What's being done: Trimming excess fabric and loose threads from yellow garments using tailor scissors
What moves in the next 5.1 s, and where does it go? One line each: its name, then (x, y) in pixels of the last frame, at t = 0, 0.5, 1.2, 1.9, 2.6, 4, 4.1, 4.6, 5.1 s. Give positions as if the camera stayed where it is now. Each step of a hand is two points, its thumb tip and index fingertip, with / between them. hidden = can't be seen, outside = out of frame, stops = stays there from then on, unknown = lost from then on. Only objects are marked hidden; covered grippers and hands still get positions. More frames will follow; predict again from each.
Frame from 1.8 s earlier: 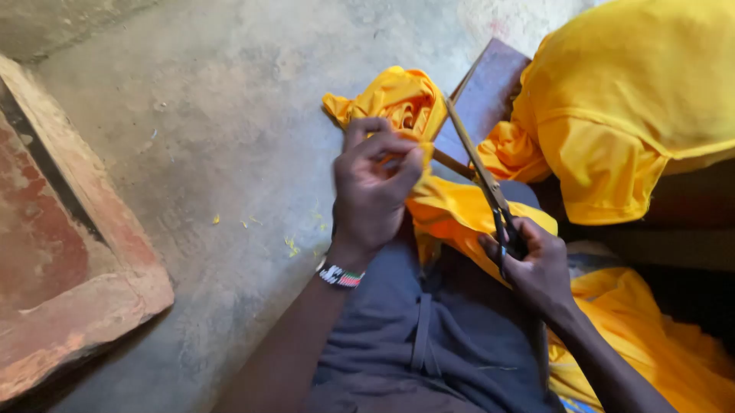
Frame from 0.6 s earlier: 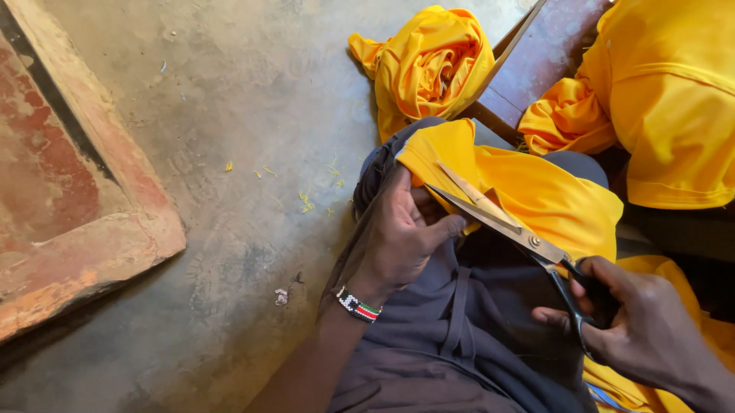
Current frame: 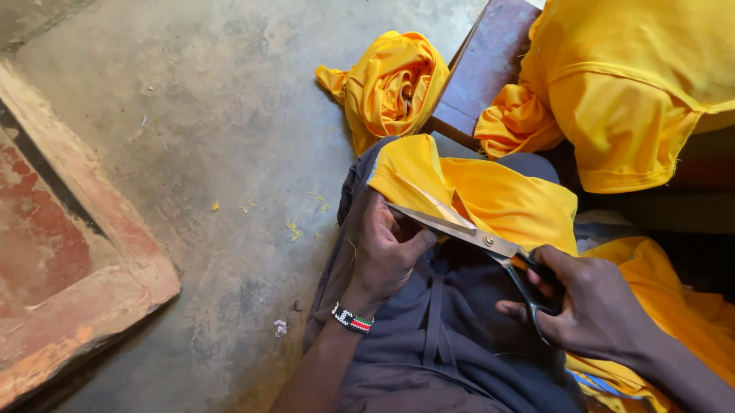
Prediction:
tailor scissors with black handles: (488, 241) (492, 239) (485, 234) (490, 235) (498, 231) (530, 232) (529, 231) (528, 235) (523, 233)
yellow V-neck jersey with blue stripes: (494, 201) (497, 196) (491, 196) (492, 197) (498, 196) (517, 198) (517, 197) (518, 197) (524, 201)
left hand: (444, 228)/(413, 177) (449, 232)/(418, 189) (430, 216)/(406, 174) (434, 212)/(423, 180) (440, 210)/(428, 182) (472, 220)/(451, 178) (483, 220)/(457, 183) stops
right hand: (501, 311)/(537, 284) (499, 307)/(543, 277) (493, 309)/(539, 285) (497, 304)/(543, 285) (498, 309)/(549, 280) (523, 315)/(589, 290) (524, 308)/(588, 289) (520, 317)/(574, 294) (520, 300)/(572, 294)

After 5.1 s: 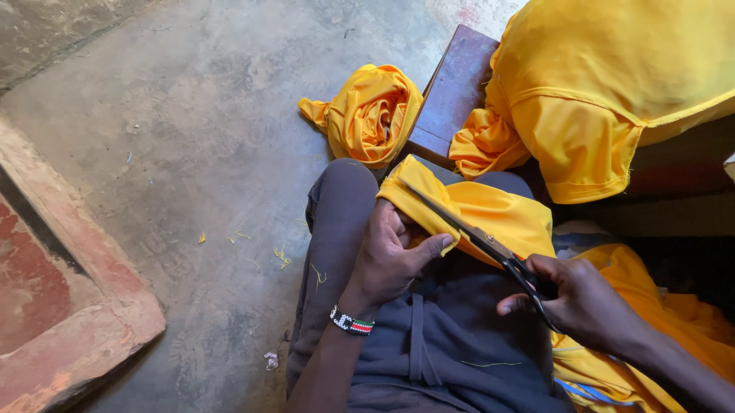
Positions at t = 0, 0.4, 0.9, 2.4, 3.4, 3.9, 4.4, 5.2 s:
tailor scissors with black handles: (488, 243) (549, 182) (686, 198) (544, 193) (399, 371) (413, 369) stops
yellow V-neck jersey with blue stripes: (488, 213) (483, 222) (546, 241) (471, 266) (460, 244) (456, 267) (448, 287) (446, 218)
left hand: (451, 238)/(429, 202) (539, 308)/(540, 280) (425, 215)/(417, 168) (452, 323)/(470, 282) (408, 187)/(417, 185) (568, 352)/(544, 282) (428, 248)/(433, 273) (718, 355)/(700, 341)
right hand: (498, 310)/(545, 300) (527, 234)/(553, 242) (655, 274)/(667, 270) (570, 281)/(579, 259) outside/(485, 394) (552, 220)/(535, 227) (456, 293)/(459, 266) (398, 210)/(401, 217)

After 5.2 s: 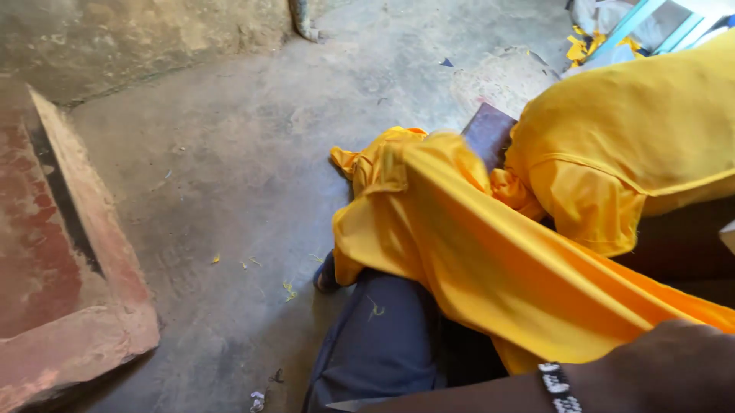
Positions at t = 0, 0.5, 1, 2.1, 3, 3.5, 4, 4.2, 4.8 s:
yellow V-neck jersey with blue stripes: (482, 252) (500, 226) (450, 253) (441, 292) (422, 251) outside outside outside outside
left hand: outside/(725, 397) (525, 361)/(531, 350) (489, 268)/(497, 256) (315, 280)/(308, 254) (578, 326)/(578, 298) (709, 285)/(715, 257) (473, 251)/(472, 245) (480, 254)/(482, 252) (483, 258)/(484, 261)
right hand: (441, 238)/(442, 246) (476, 279)/(481, 285) (509, 286)/(522, 296) (640, 350)/(643, 333) (587, 314)/(592, 265) (696, 397)/(707, 383) outside outside outside/(562, 403)

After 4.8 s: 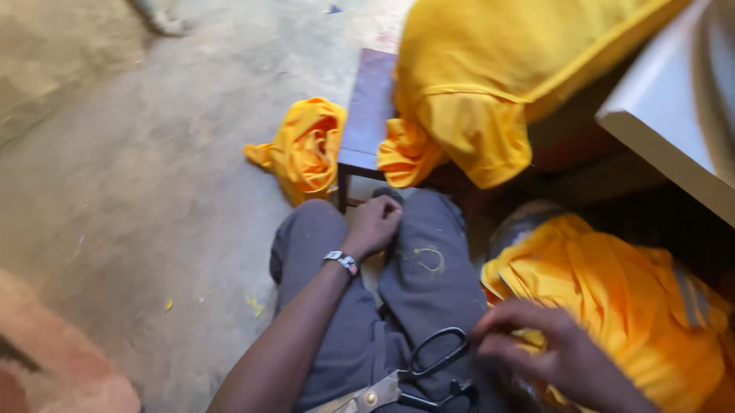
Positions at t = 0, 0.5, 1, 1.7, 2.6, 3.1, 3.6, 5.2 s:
tailor scissors with black handles: (385, 391) (387, 381) (331, 171) (357, 141) (361, 172) (287, 276) (279, 256) hidden
yellow jersey: hidden hidden hidden (315, 136) (228, 195) (225, 176) (213, 152) (529, 189)
left hand: (398, 212)/(402, 214) (368, 211)/(373, 209) (279, 159)/(285, 162) (309, 112)/(314, 111) (126, 157)/(136, 155) (103, 155)/(118, 154) (87, 123)/(100, 121) (374, 252)/(381, 206)
right hand: (482, 349)/(477, 337) (427, 385)/(426, 366) (315, 210)/(336, 204) (330, 165)/(347, 169) (326, 243)/(344, 240) (250, 404)/(268, 378) (212, 393)/(245, 356) unknown

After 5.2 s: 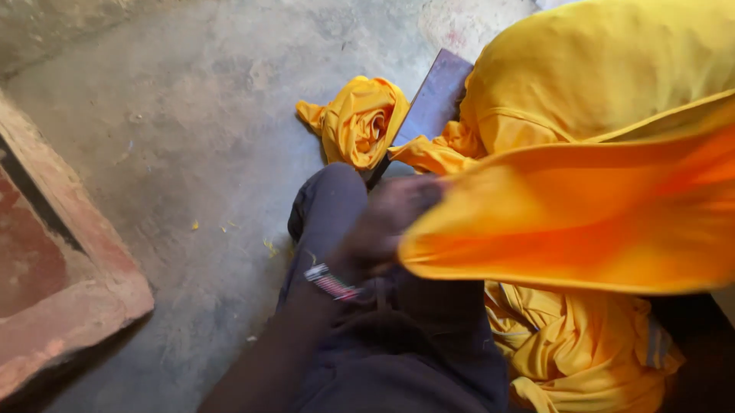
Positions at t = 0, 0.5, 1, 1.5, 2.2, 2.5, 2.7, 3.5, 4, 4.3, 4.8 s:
tailor scissors with black handles: hidden (405, 133) (387, 183) (400, 186) (405, 228) (406, 222) (416, 163) (509, 166) (433, 173) (397, 198) (436, 220)
yellow jersey: (563, 218) (417, 233) (416, 241) (422, 239) (420, 243) (416, 242) (418, 243) (424, 221) (420, 227) (408, 229) (416, 233)
left hand: (447, 231)/(458, 198) (315, 235)/(310, 217) (340, 222)/(339, 223) (323, 214)/(330, 215) (314, 217)/(320, 221) (289, 217)/(295, 218) (222, 229)/(209, 224) (276, 234)/(293, 213) (335, 233)/(343, 216) (362, 237)/(357, 222) (347, 225)/(345, 227)

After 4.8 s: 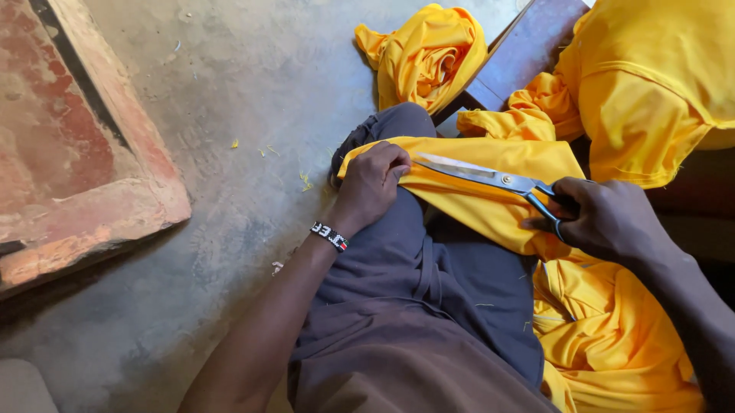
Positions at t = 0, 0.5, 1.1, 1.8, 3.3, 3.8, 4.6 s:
tailor scissors with black handles: (506, 180) (493, 186) (502, 187) (497, 188) (440, 175) (468, 165) (469, 179)
yellow jersey: (482, 189) (483, 192) (483, 193) (483, 188) (477, 175) (466, 183) (472, 187)
left hand: (406, 167)/(405, 169) (402, 164)/(403, 169) (374, 173)/(389, 161) (383, 163)/(384, 170) (361, 158)/(361, 166) (357, 166)/(358, 155) (377, 163)/(381, 164)
right hand: (527, 226)/(573, 216) (538, 224)/(559, 208) (527, 231)/(565, 223) (519, 234)/(564, 225) (493, 215)/(502, 198) (489, 208)/(528, 196) (501, 218)/(530, 194)

